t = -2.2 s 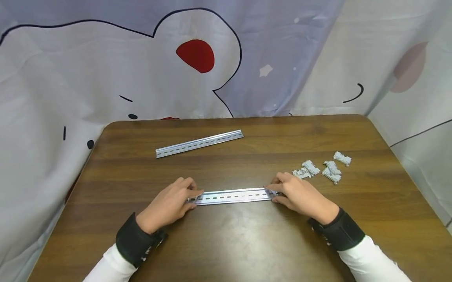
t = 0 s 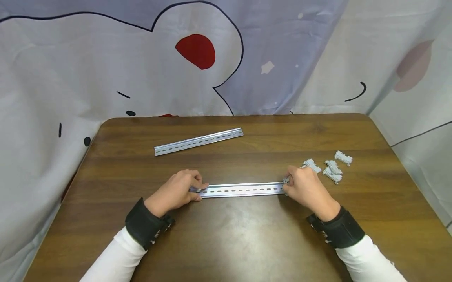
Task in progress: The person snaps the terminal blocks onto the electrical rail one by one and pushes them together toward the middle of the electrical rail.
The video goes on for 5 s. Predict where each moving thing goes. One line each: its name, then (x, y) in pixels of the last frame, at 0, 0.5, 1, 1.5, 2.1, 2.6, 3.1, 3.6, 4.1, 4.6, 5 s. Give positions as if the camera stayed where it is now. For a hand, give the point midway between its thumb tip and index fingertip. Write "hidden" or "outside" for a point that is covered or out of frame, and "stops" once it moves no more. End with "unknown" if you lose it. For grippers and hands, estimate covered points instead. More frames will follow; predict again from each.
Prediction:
gray terminal block: (287, 184) (283, 186) (277, 187) (234, 188) (230, 188) stops
gray terminal block: (302, 174) (302, 174) (302, 174) (302, 174) (302, 174) (303, 174) (303, 174) (302, 176) (301, 177) (291, 184) (286, 187)
left hand: (204, 190) (203, 191) (193, 192) stops
right hand: (282, 181) (276, 180) (270, 182) (229, 183) (226, 181) (275, 167) (301, 171) (297, 174) (295, 173) (285, 177) (282, 179)

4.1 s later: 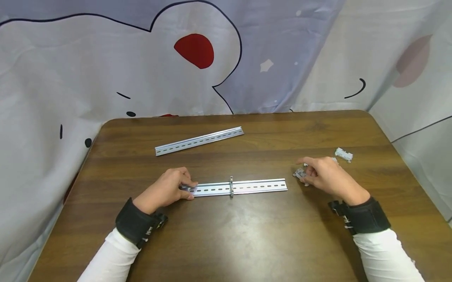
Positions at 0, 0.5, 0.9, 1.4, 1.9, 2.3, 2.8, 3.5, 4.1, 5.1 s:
gray terminal block: (302, 174) (291, 181) (287, 184) (286, 183) (285, 183) (285, 183) (285, 184) (257, 186) (237, 187) (233, 186)
right hand: (296, 171) (286, 175) (283, 177) (281, 176) (279, 177) (279, 178) (282, 178) (255, 181) (234, 181) (230, 183)

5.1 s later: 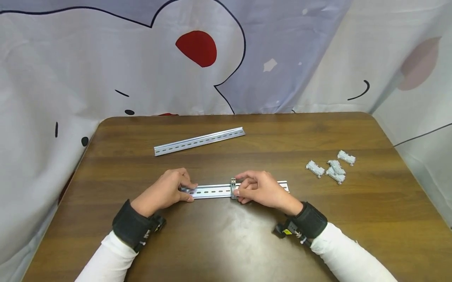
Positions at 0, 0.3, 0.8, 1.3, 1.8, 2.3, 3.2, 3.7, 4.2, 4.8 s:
gray terminal block: (315, 168) (315, 168) (314, 167) (315, 166) (313, 169) (293, 187) (287, 185) (286, 184) (286, 185) (255, 188)
right hand: (231, 185) (243, 177) (309, 164) (312, 163) (308, 165) (287, 183) (283, 177) (281, 179) (281, 179) (253, 183)

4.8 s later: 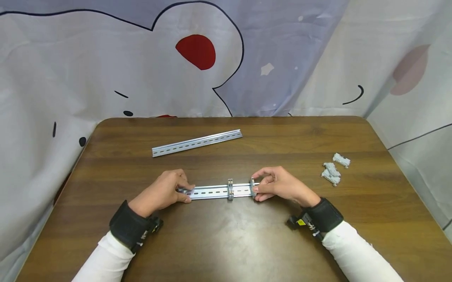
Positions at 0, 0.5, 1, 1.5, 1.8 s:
slotted metal DIN rail: (229, 191) (230, 191) (231, 191) (220, 156) (220, 157)
gray terminal block: (229, 190) (229, 190) (228, 190) (219, 154) (218, 154)
gray terminal block: (232, 190) (232, 190) (231, 190) (221, 154) (220, 154)
gray terminal block: (252, 189) (233, 190) (233, 190) (223, 154) (222, 154)
left hand: (192, 192) (191, 192) (192, 190) (186, 159) (174, 150)
right hand: (250, 184) (230, 185) (264, 191) (252, 154) (236, 134)

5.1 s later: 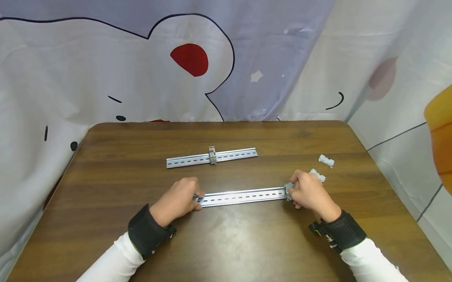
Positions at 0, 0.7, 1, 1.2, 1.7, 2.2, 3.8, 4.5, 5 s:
gray terminal block: (289, 191) (288, 193) (287, 194) (270, 196) (228, 194) stops
gray terminal block: (318, 175) (318, 175) (318, 175) (318, 175) (318, 175) (318, 175) (295, 193) (283, 188) (282, 189)
right hand: (287, 185) (281, 187) (281, 188) (265, 189) (223, 189) (253, 174) (293, 190) (283, 186) (279, 184)

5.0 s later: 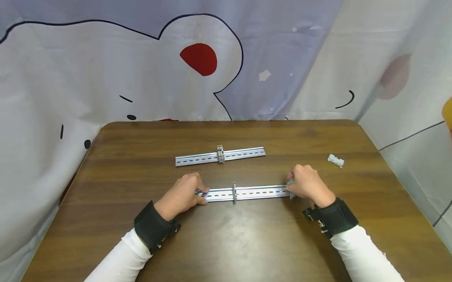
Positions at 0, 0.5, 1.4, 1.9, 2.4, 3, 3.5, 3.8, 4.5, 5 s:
gray terminal block: (291, 188) (285, 189) (265, 189) (239, 191) (235, 192) stops
gray terminal block: (336, 161) (336, 161) (336, 161) (336, 161) (336, 161) (336, 161) (334, 158) (330, 163) (299, 190) (293, 188)
right hand: (287, 184) (280, 186) (258, 186) (234, 187) (231, 187) (274, 166) (329, 157) (322, 162) (292, 187) (289, 182)

